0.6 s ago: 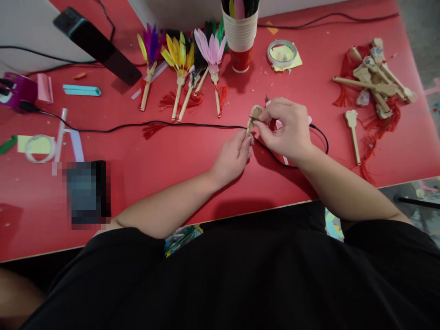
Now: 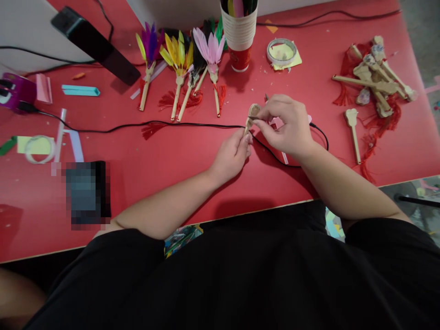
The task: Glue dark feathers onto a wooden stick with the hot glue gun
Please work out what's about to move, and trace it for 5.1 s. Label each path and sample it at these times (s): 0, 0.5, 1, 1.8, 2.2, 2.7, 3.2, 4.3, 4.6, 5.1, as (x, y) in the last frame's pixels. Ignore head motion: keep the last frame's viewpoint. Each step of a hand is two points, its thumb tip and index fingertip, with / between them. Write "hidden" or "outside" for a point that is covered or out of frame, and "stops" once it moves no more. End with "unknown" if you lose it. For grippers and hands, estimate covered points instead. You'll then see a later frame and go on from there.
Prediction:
wooden stick with paddle head: (249, 126) (250, 126) (248, 124) (254, 128) (253, 128) (251, 125) (252, 125) (251, 125) (253, 126) (258, 133)
small metal razor blade: (256, 118) (255, 116) (264, 104) (296, 106) hidden hidden hidden (306, 110) hidden hidden
left hand: (254, 132)/(248, 146) (257, 134)/(249, 148) (255, 132)/(249, 146) (256, 137)/(252, 150) (254, 138)/(251, 150) (253, 135)/(250, 148) (254, 136)/(251, 149) (254, 132)/(248, 147) (256, 134)/(249, 149) (261, 139)/(253, 153)
right hand: (248, 123)/(255, 121) (248, 121)/(255, 122) (254, 112)/(264, 112) (281, 97)/(294, 101) (254, 113)/(257, 111) (259, 110)/(256, 107) (257, 107)/(261, 108) (354, 54)/(329, 79) (289, 92)/(297, 54) (259, 117)/(260, 119)

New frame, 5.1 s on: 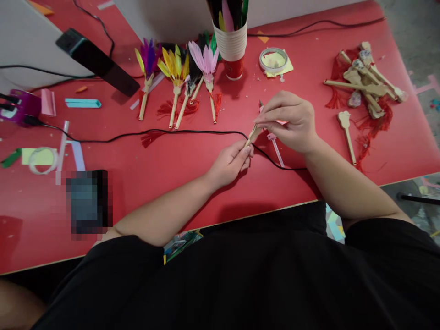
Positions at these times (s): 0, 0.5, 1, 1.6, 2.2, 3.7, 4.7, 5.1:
left hand: (254, 145)/(248, 158) (255, 144)/(246, 160) (254, 142)/(248, 157) (254, 141)/(247, 157) (252, 140)/(246, 156) (252, 141)/(246, 157) (246, 136)/(248, 154) (252, 140)/(251, 155)
right hand: (252, 124)/(253, 125) (268, 106)/(271, 109) (278, 104)/(276, 86) (251, 121)/(254, 121) (251, 121)/(249, 118) (249, 126)/(256, 127) (268, 100)/(276, 78) (250, 130)/(245, 127)

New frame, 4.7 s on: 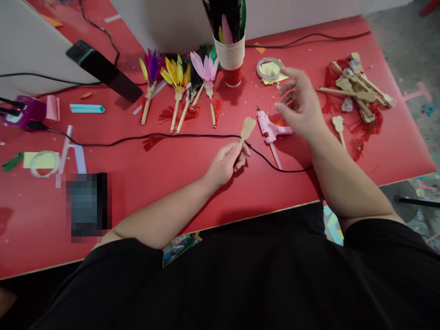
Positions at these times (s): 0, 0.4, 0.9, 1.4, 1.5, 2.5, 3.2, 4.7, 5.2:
wooden stick with paddle head: (243, 138) (247, 142) (248, 143) (251, 144) (252, 143) stops
left hand: (245, 139)/(247, 156) (251, 143)/(250, 157) (252, 144)/(251, 159) (250, 145)/(253, 160) (250, 145)/(253, 160) (256, 144)/(250, 161) (255, 147)/(253, 161) stops
right hand: (266, 105)/(274, 84) (249, 133)/(244, 130) (255, 129)/(245, 133) (256, 130)/(252, 135) (256, 131)/(252, 135) (262, 123)/(259, 126) (258, 140)/(255, 132) (253, 142)/(244, 122) (257, 144)/(245, 124)

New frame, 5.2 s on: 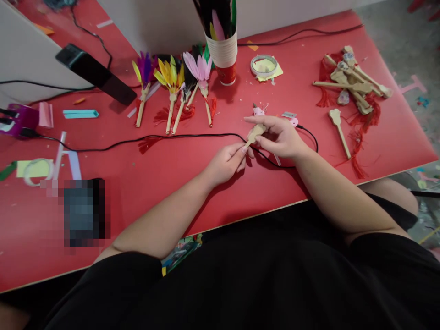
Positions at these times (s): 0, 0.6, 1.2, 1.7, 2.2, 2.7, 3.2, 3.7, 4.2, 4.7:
left hand: (253, 145)/(251, 160) (252, 144)/(248, 161) (251, 144)/(249, 162) (252, 145)/(247, 164) (253, 145)/(247, 164) (254, 145)/(248, 164) (254, 144)/(248, 163) (245, 140)/(240, 161) (247, 144)/(239, 165) (246, 140)/(239, 163)
right hand: (254, 141)/(240, 122) (253, 145)/(238, 126) (258, 147)/(239, 126) (260, 148)/(240, 131) (257, 148)/(242, 132) (262, 148)/(241, 133) (261, 145)/(245, 134) (248, 138)/(258, 134) (254, 139)/(259, 135) (252, 132)/(258, 133)

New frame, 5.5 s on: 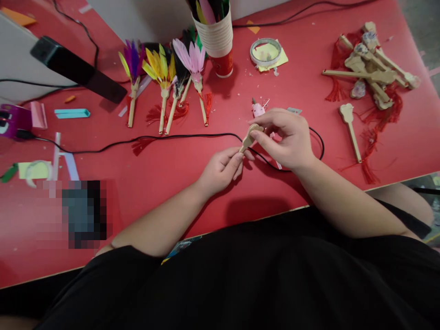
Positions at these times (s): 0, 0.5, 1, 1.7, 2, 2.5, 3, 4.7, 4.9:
right hand: (244, 137)/(249, 127) (250, 135)/(248, 134) (253, 144)/(248, 139) (258, 138)/(256, 141) (257, 141)/(256, 143) (259, 138)/(255, 141) (256, 140)/(250, 137) (356, 63)/(321, 76) (286, 74)/(289, 53)

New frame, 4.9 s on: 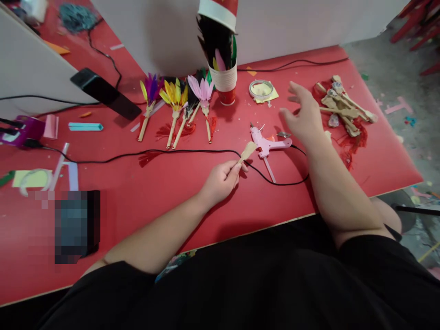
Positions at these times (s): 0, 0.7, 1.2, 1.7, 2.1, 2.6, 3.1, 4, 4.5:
wooden stick with paddle head: (244, 156) (232, 145) (237, 148) (238, 151) stops
pink hot glue gun: (265, 145) (272, 138) (265, 154) (267, 159) (268, 158) (268, 157) (269, 157) stops
left hand: (245, 162)/(245, 172) (234, 149)/(242, 156) (237, 153)/(242, 165) (239, 156)/(242, 167) stops
right hand: (279, 106)/(281, 91) (276, 149)/(274, 136) (258, 157)/(265, 160) (268, 168)/(271, 162) (269, 167)/(273, 160) (271, 166)/(274, 158) (273, 165)/(277, 157) stops

